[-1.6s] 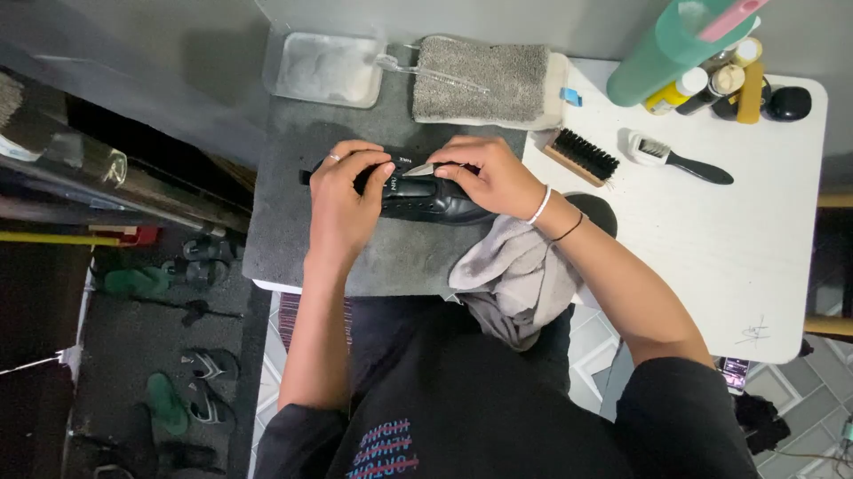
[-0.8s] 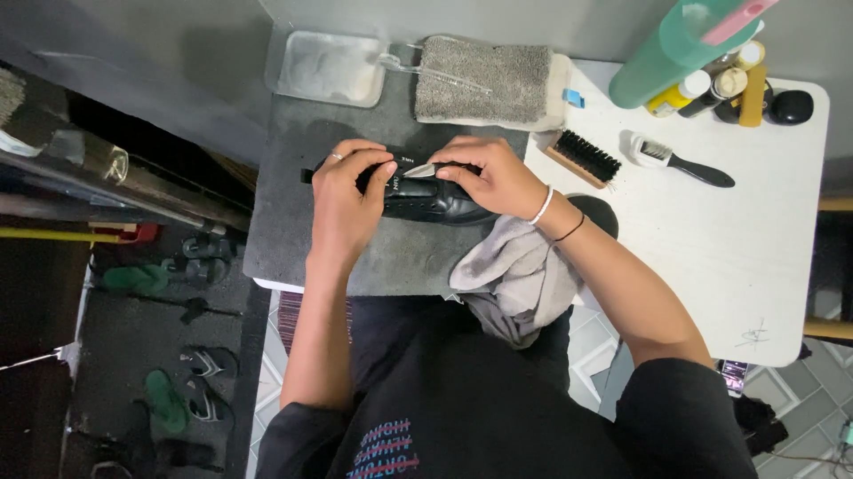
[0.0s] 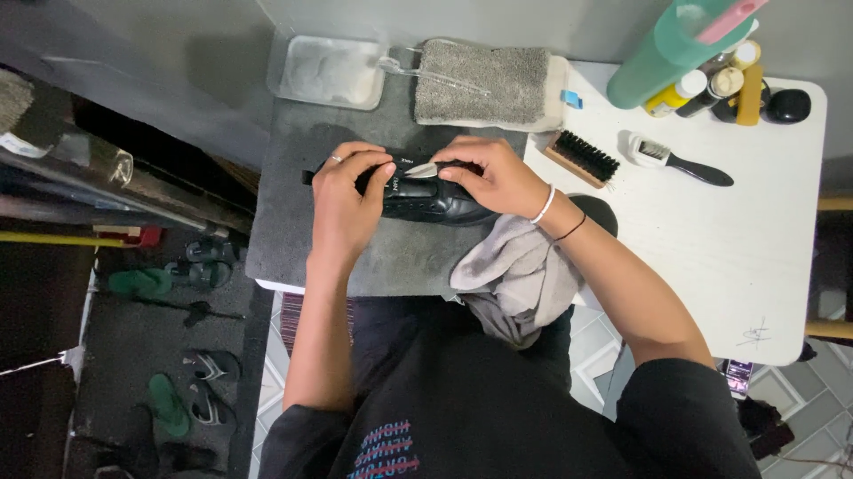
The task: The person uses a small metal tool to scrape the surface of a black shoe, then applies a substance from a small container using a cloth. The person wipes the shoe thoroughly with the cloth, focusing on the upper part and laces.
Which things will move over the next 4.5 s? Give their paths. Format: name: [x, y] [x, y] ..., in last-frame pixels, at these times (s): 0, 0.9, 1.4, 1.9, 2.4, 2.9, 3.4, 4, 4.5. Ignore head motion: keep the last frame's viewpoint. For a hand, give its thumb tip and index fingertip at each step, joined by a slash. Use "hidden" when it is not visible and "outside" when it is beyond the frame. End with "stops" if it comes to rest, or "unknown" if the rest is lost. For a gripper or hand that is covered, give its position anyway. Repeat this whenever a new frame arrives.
metal thread snips with black handle: [440, 169] [441, 164] [437, 170] [437, 171] [448, 144] stops
left hand: [390, 163]/[390, 159] [388, 161]/[390, 160] [388, 162]/[390, 159] [391, 161]/[390, 159] [396, 162]/[397, 160] [404, 173]/[407, 169] [410, 168]/[409, 177] [395, 167]/[411, 175] [385, 169]/[410, 177]
right hand: [440, 167]/[427, 162] [443, 162]/[430, 156] [436, 170]/[424, 162] [434, 167]/[423, 163] [450, 149]/[441, 140] stops

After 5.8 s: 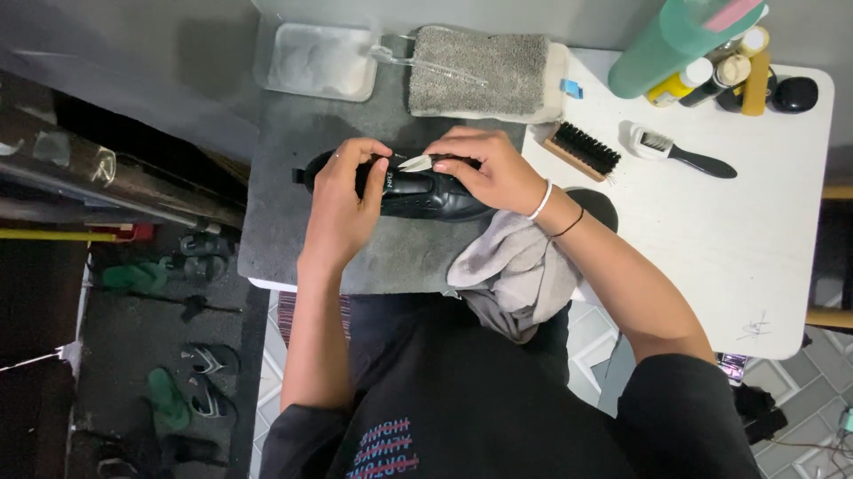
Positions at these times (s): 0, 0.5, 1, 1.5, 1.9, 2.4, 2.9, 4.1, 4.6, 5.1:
metal thread snips with black handle: [435, 161] [434, 162] [436, 151] [433, 161] [431, 161] [441, 143] [443, 139] [438, 158] [434, 160] [442, 139]
left hand: [379, 159]/[388, 155] [380, 160]/[387, 156] [379, 159]/[388, 155] [379, 161]/[392, 158] [378, 157]/[392, 158] [381, 159]/[395, 157] [405, 163]/[405, 170] [395, 157]/[392, 160] [401, 155]/[395, 159] [310, 125]/[313, 136]
right hand: [434, 162]/[418, 153] [434, 161]/[419, 153] [440, 151]/[426, 142] [434, 162]/[418, 152] [434, 160]/[419, 151] [444, 147]/[434, 133] [446, 145]/[436, 132] [439, 159]/[425, 148] [437, 158]/[421, 149] [443, 144]/[435, 132]

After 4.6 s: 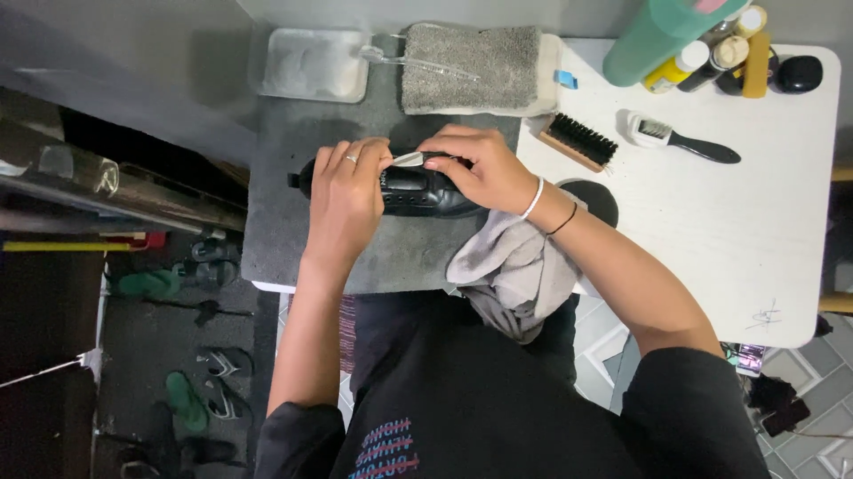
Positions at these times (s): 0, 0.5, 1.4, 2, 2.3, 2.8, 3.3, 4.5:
metal thread snips with black handle: [425, 158] [433, 137] [432, 145] [433, 147] [433, 148] [435, 140] [431, 141] [432, 147]
left hand: [391, 155]/[387, 159] [299, 130]/[303, 140] [397, 160]/[399, 160] [390, 159]/[394, 162] [390, 158]/[397, 161] [397, 167]/[396, 164] [394, 173]/[394, 165] [394, 211]/[370, 195]
right hand: [428, 157]/[412, 148] [434, 142]/[425, 131] [435, 147]/[425, 138] [436, 146]/[422, 138] [436, 147]/[422, 140] [438, 143]/[428, 134] [435, 145]/[425, 135] [433, 155]/[425, 143]

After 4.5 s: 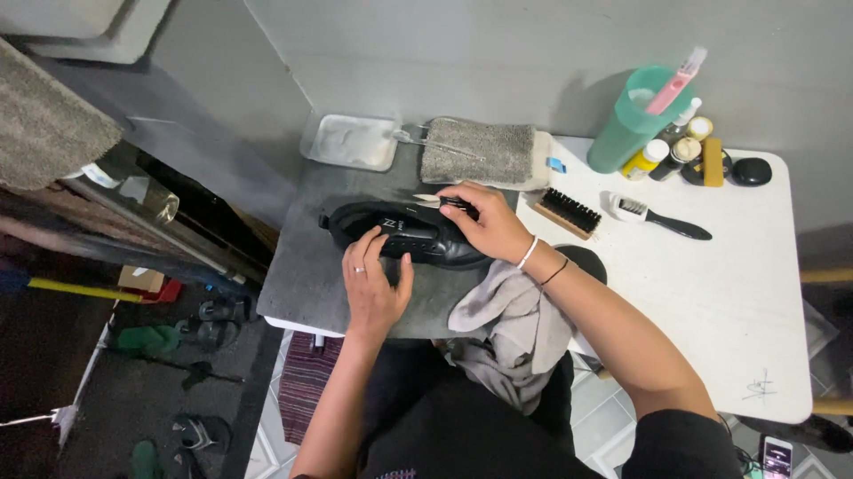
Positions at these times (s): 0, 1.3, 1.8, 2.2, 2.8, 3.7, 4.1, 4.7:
black shoe: [411, 236] [421, 236] [411, 242] [429, 173] [461, 145] [494, 137] [496, 144] [494, 148]
metal thread snips with black handle: [443, 201] [451, 201] [456, 192] [503, 168] [537, 137] [564, 130] [578, 125] [560, 140]
left hand: [406, 255]/[387, 237] [408, 188]/[390, 241] [383, 227]/[379, 241] [404, 158]/[405, 185] [458, 89]/[428, 144] [487, 122]/[500, 107] [486, 122]/[496, 128] [482, 117]/[502, 106]
right hand: [444, 207]/[437, 197] [454, 207]/[446, 197] [461, 191]/[451, 179] [505, 173]/[493, 155] [536, 148]/[533, 122] [566, 135]/[566, 111] [579, 131]/[582, 104] [557, 147]/[563, 126]

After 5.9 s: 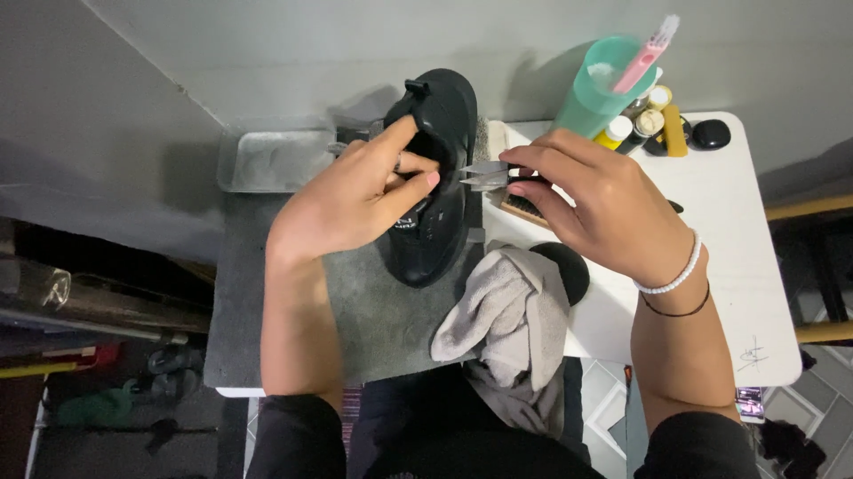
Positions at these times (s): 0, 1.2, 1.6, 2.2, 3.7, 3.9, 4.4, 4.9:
black shoe: [432, 180] [440, 180] [442, 203] [429, 231] [437, 220] [422, 223] [404, 219] [419, 217]
metal thread snips with black handle: [507, 174] [500, 154] [495, 154] [479, 162] [507, 166] [491, 154] [455, 150] [453, 150]
left hand: [438, 175]/[390, 172] [430, 228]/[442, 215] [417, 205]/[435, 210] [424, 199]/[448, 185] [454, 212]/[431, 189] [441, 202]/[423, 183] [425, 198]/[412, 182] [405, 211]/[411, 203]
right hand: [517, 185]/[505, 158] [505, 163]/[497, 140] [503, 170]/[492, 143] [485, 176]/[478, 148] [521, 182]/[510, 152] [504, 171]/[496, 145] [467, 164]/[459, 150] [468, 162]/[455, 152]

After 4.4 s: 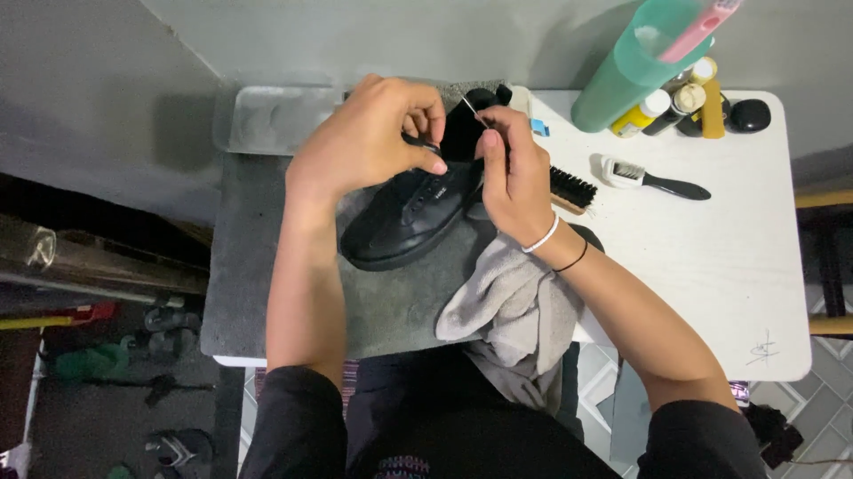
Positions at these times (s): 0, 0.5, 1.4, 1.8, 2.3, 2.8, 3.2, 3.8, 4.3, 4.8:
metal thread snips with black handle: [480, 117] [477, 116] [467, 126] [489, 157] [484, 192] [469, 200] [462, 200] [451, 198] [484, 177] [507, 164]
left hand: [443, 170]/[430, 151] [420, 183]/[426, 174] [422, 187]/[434, 187] [435, 204]/[442, 200] [435, 198]/[437, 201] [432, 199]/[434, 205] [428, 200]/[428, 205] [428, 206]/[435, 200] [353, 162]/[356, 177] [150, 137]/[183, 142]
right hand: [492, 134]/[483, 117] [494, 131]/[479, 119] [481, 136]/[469, 130] [494, 167]/[489, 146] [498, 202]/[496, 189] [475, 214]/[484, 211] [469, 212]/[481, 217] [454, 210]/[461, 199] [488, 190]/[490, 171] [511, 177]/[512, 156]

